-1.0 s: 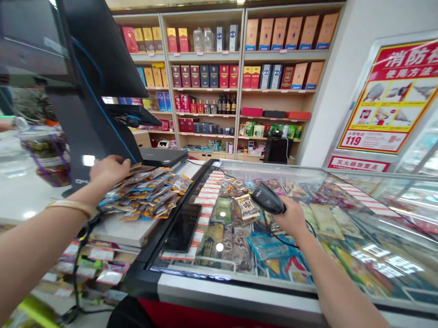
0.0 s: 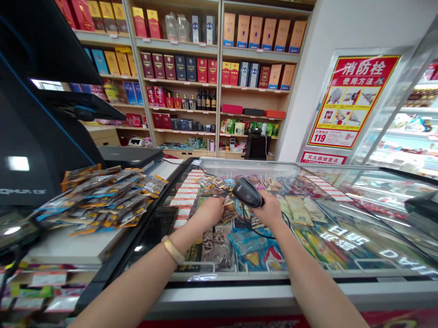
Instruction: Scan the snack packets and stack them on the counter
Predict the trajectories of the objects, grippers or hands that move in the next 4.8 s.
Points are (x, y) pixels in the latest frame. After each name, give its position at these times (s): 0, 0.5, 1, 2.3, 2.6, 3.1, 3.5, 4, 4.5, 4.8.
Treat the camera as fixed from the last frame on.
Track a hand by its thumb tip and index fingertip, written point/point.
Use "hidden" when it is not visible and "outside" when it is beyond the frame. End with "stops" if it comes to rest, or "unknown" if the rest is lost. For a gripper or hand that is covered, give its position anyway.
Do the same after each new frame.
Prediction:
black handheld barcode scanner: (248, 192) (242, 201) (236, 207) (244, 206) (248, 198) (262, 186) (258, 187) (254, 190) stops
brown and white snack packet: (227, 206) (213, 191) (213, 190) (102, 178) hidden hidden hidden hidden hidden hidden
blue-edged snack packet: hidden hidden hidden hidden hidden hidden hidden hidden (226, 183) (222, 198)
blue snack packet: hidden hidden hidden hidden hidden (231, 182) (227, 210) (220, 259) stops
left hand: (222, 207)/(223, 206) (213, 193)/(213, 194) (206, 186)/(213, 188) (96, 177)/(91, 172) (98, 167)/(90, 161) (227, 191)/(228, 178) unknown
right hand: (253, 203)/(250, 196) (249, 210)/(245, 202) (243, 214)/(238, 207) (248, 213)/(245, 205) (252, 206)/(250, 199) (264, 196)/(265, 189) (263, 196)/(262, 191) (259, 198)/(258, 191) (256, 200)/(255, 193) (256, 201)/(254, 193)

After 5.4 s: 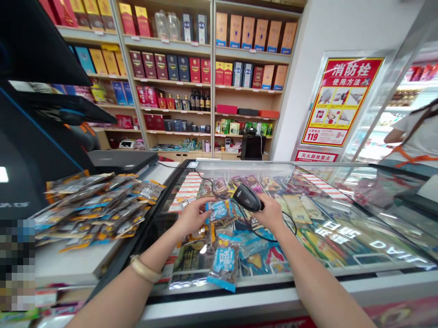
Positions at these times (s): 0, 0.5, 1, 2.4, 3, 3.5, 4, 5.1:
black handheld barcode scanner: (248, 199) (248, 193) (235, 186) (223, 200) stops
blue-edged snack packet: (220, 211) (202, 189) (197, 194) (182, 182) hidden hidden (159, 197) hidden
orange-edged snack packet: hidden hidden hidden (187, 212) (187, 212) (187, 212) (193, 209) (190, 192)
left hand: (211, 212)/(216, 202) (201, 195)/(198, 188) (183, 186)/(186, 191) (176, 190)/(172, 186) (137, 184)/(133, 192) (159, 186)/(146, 174) (196, 219)/(192, 194) (187, 189)/(182, 187)
right hand: (254, 207)/(250, 199) (253, 202)/(251, 195) (239, 195)/(237, 190) (228, 208)/(225, 200) (229, 209)/(227, 203) (226, 208)/(226, 199) stops

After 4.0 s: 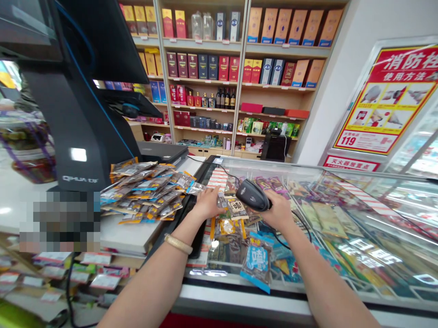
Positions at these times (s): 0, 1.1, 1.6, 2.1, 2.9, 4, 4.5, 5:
orange-edged snack packet: (222, 201) (223, 185) (210, 174) hidden hidden hidden hidden hidden
brown and white snack packet: (236, 208) (236, 208) (236, 208) (236, 208) (242, 209) (228, 185) (223, 179) hidden
left hand: (223, 212)/(220, 187) (219, 182)/(213, 179) (211, 180)/(208, 177) (197, 186)/(201, 178) (242, 222)/(246, 208) (220, 186)/(224, 190) (215, 186)/(217, 188) (192, 181)/(191, 178)

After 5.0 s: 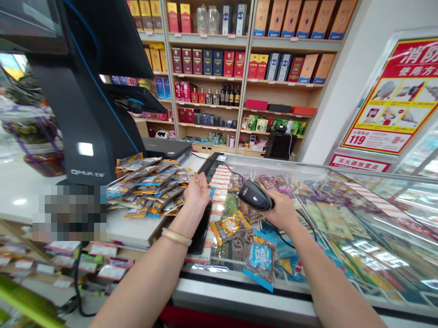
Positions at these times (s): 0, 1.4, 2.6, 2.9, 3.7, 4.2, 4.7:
black handheld barcode scanner: (256, 196) (262, 191) (263, 191) (264, 191) (267, 190) (275, 184) (264, 188)
blue snack packet: (261, 260) (261, 260) (261, 260) (261, 260) (259, 224) (259, 208) (230, 176)
orange-edged snack packet: (230, 226) (225, 174) hidden hidden hidden hidden hidden
left hand: (196, 177)/(195, 174) (225, 184)/(219, 167) (195, 174)/(195, 168) (203, 175)/(207, 169) (249, 281)/(268, 237) (252, 223)/(246, 227) (234, 191)/(235, 191)
right hand: (258, 205)/(258, 197) (266, 200)/(265, 192) (266, 200)/(264, 191) (267, 201)/(267, 194) (269, 199)/(269, 194) (276, 194)/(278, 190) (265, 199)/(264, 192)

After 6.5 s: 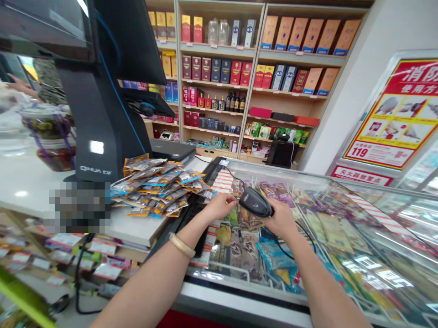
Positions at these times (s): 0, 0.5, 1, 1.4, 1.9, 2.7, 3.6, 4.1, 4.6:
black handheld barcode scanner: (255, 202) (255, 205) (256, 204) (255, 203) (255, 202) (257, 199) (264, 195) stops
blue snack packet: hidden hidden hidden hidden hidden (232, 180) (253, 214) (259, 222) (259, 222)
left hand: (236, 206)/(238, 207) (236, 207)/(235, 205) (198, 174)/(206, 175) (193, 177)/(199, 176) (195, 177)/(200, 177) (221, 184)/(214, 190) (244, 210)/(237, 212) (211, 176)/(197, 170) (214, 175)/(213, 170)
right hand: (259, 213)/(258, 204) (260, 215)/(258, 206) (261, 214)/(260, 206) (260, 214)/(259, 206) (260, 214)/(259, 206) (260, 210)/(260, 201) (267, 207)/(267, 198) stops

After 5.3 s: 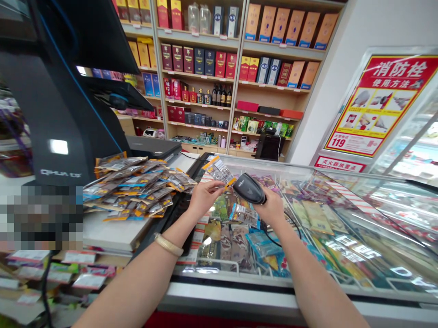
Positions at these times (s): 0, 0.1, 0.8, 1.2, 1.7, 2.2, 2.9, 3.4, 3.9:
orange-edged snack packet: (219, 170) (220, 172) (224, 214) stops
left hand: (225, 190)/(225, 187) (225, 191)/(225, 187) (220, 219)/(215, 214) (236, 219)/(242, 212) (241, 219)/(234, 206) (254, 224)/(246, 207) (220, 184)/(218, 179) (215, 184)/(210, 170) (213, 178)/(205, 172)

